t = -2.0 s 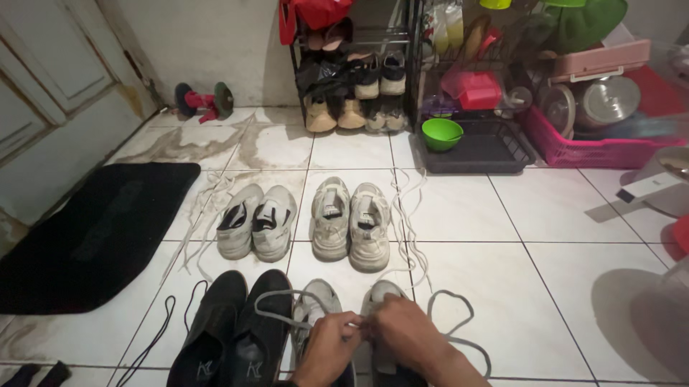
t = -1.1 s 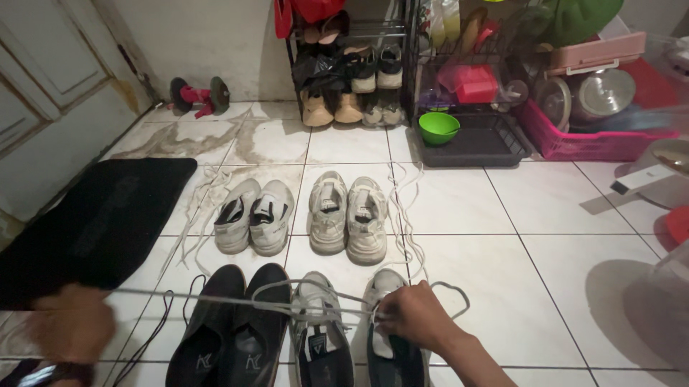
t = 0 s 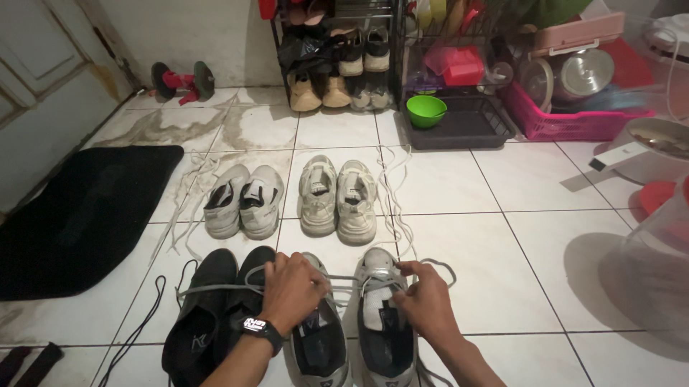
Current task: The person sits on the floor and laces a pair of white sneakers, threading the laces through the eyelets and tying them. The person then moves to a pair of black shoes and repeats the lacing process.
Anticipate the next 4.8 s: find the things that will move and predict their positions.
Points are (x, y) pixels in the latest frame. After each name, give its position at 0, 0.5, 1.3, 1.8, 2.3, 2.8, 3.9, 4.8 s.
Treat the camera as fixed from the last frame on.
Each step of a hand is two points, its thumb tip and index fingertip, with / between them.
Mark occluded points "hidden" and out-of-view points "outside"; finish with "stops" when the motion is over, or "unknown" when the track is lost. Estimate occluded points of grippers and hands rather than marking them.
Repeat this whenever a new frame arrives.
gray shoelace: (318, 281) (316, 284) (384, 224) (417, 92) outside (332, 42) (360, 279) (386, 279)
white and gray sneaker: (384, 319) (381, 316) (395, 289) (395, 289) (395, 289) (395, 289) (379, 293) (387, 302)
left hand: (325, 285)/(323, 283) (358, 293)/(352, 292) (387, 211)/(395, 206) (433, 36)/(447, 32) outside outside (384, 282)/(379, 271) (409, 290)/(406, 279)
right hand: (397, 295)/(400, 265) (357, 283)/(354, 274) (398, 179)/(395, 155) outside unknown

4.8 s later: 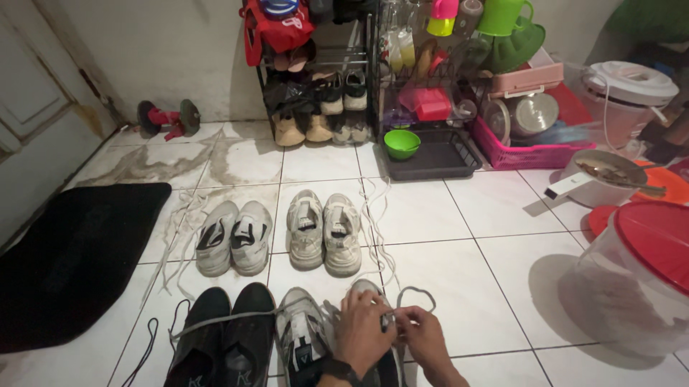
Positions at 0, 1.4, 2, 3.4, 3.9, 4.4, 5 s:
gray shoelace: (371, 314) (383, 324) (366, 323) stops
left hand: (392, 324)/(388, 313) (387, 339)/(379, 319) (353, 330)/(348, 334) (347, 320)/(340, 328) (365, 354)/(364, 320) (366, 348)/(357, 329) (366, 349)/(357, 331)
right hand: (401, 314)/(396, 316) (470, 297)/(467, 302) (387, 321)/(389, 343) (391, 325)/(399, 318) (381, 341)/(396, 312) (386, 349)/(394, 314) (380, 356)/(389, 313)

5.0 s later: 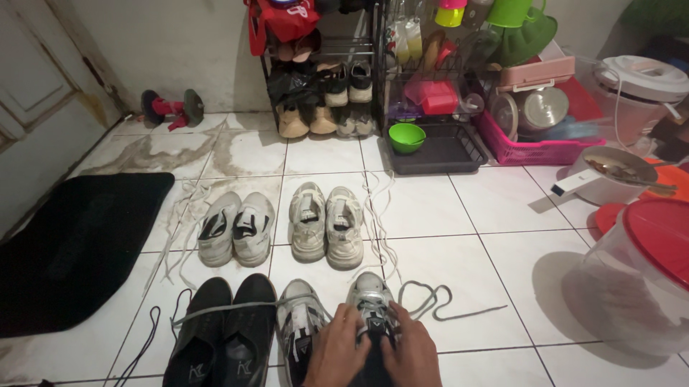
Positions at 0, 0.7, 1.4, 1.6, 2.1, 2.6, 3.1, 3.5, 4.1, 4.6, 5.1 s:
gray shoelace: (371, 306) (369, 304) (425, 247) (442, 192) (476, 91) (472, 207) (336, 296) (343, 299) (347, 305) (368, 305) (359, 305)
white and gray sneaker: (375, 331) (372, 322) (372, 322) (372, 322) (372, 322) (372, 322) (372, 322) (357, 299) (365, 307) stops
left hand: (368, 336)/(360, 318) (350, 315)/(346, 312) (337, 205)/(369, 200) (354, 133)/(374, 113) outside/(443, 4) (251, 55)/(266, 79) (346, 303)/(341, 293) (351, 318)/(345, 297) (379, 336)/(373, 320) (385, 341)/(377, 326) (383, 341)/(375, 327)
right hand: (382, 344)/(393, 301) (391, 303)/(387, 304) (454, 189)/(448, 186) (467, 134)/(463, 129) outside (441, 100)/(429, 94) (368, 291)/(368, 287) (374, 308)/(374, 305) (377, 296)/(377, 297) (405, 247)/(403, 249) (382, 306)/(382, 304)

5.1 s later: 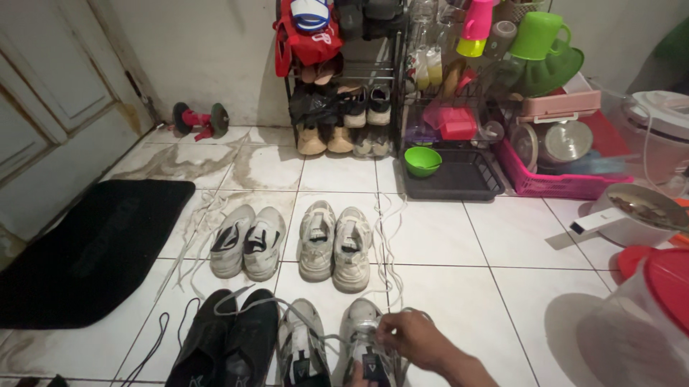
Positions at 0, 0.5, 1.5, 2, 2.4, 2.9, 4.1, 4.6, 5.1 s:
gray shoelace: (361, 336) (359, 337) (355, 341) (346, 344) (345, 347) (352, 342) (350, 343) (332, 333) (313, 331)
white and gray sneaker: (367, 346) (364, 347) (359, 352) (359, 352) (358, 356) (355, 357) (357, 356) (364, 358) (365, 364)
left hand: (385, 373)/(377, 357) (386, 374)/(377, 359) (388, 378)/(377, 364) (389, 380)/(378, 366) (385, 385)/(373, 372) (348, 352)/(344, 344) (340, 354)/(344, 353) (313, 324)/(310, 331) (195, 311)/(209, 297)
right hand: (383, 340)/(383, 338) (380, 348)/(380, 346) (373, 352)/(368, 346) (353, 335)/(359, 334) (356, 347)/(351, 336) (362, 350)/(368, 350) (359, 358)/(356, 355) (371, 368)/(369, 326) (372, 366)/(394, 330)

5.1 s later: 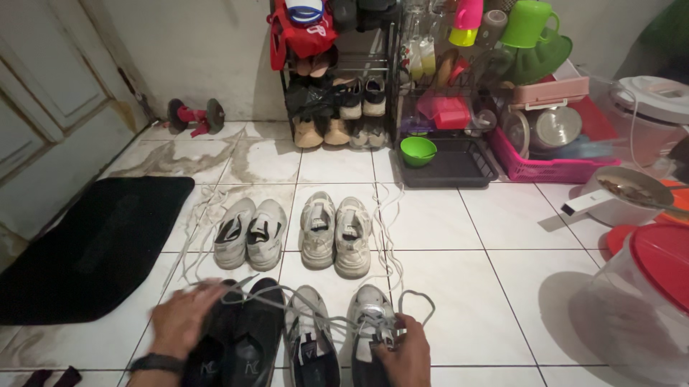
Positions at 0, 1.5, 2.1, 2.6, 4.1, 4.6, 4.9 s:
gray shoelace: (318, 317) (322, 324) (329, 316) (330, 322) (440, 274) (439, 225) (404, 254)
left hand: (202, 300)/(214, 286) (348, 341)/(343, 338) (354, 321)/(346, 332) (352, 280)/(355, 286) (473, 243)/(481, 248) (481, 217)/(479, 211) (406, 253)/(404, 248)
right hand: (376, 347)/(396, 313) (385, 355)/(378, 337) (380, 361)/(384, 334) (379, 361)/(385, 331) (519, 219)/(496, 211) (553, 217)/(540, 201) (468, 249)/(464, 222)

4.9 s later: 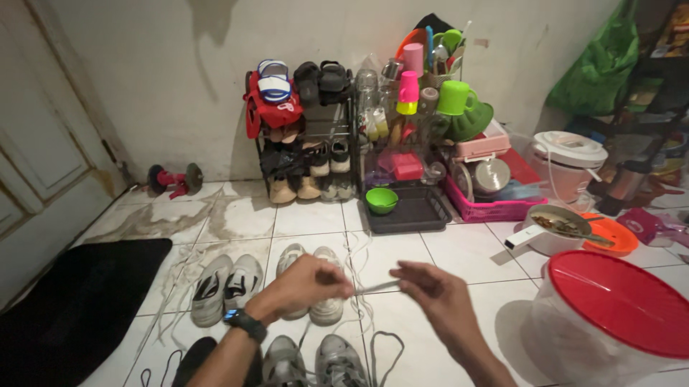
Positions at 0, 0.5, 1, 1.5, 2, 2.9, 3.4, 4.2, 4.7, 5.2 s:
gray shoelace: (353, 293) (328, 329) (313, 366) (311, 361) (314, 376) (317, 379) (319, 379) (325, 378) (327, 375) (331, 367)
white and gray sneaker: (340, 363) (340, 363) (334, 375) (337, 378) (338, 379) (338, 382) (338, 381) (340, 378) (339, 378) (341, 384)
left hand: (353, 292)/(354, 289) (337, 324)/(339, 325) (335, 366)/(333, 366) (324, 354)/(321, 353) (338, 376)/(332, 372) (335, 375)/(331, 376) (336, 376)/(333, 378) (343, 381)/(339, 378) (345, 381)/(343, 376) (344, 383)/(343, 361)
right hand: (400, 285)/(397, 264) (352, 325)/(352, 311) (346, 383)/(346, 379) (348, 385)/(350, 375) (351, 378)/(353, 372) (350, 378)/(355, 375) (353, 373)/(361, 370) (355, 377)/(357, 378) (357, 382)/(352, 371) (366, 347)/(366, 343)

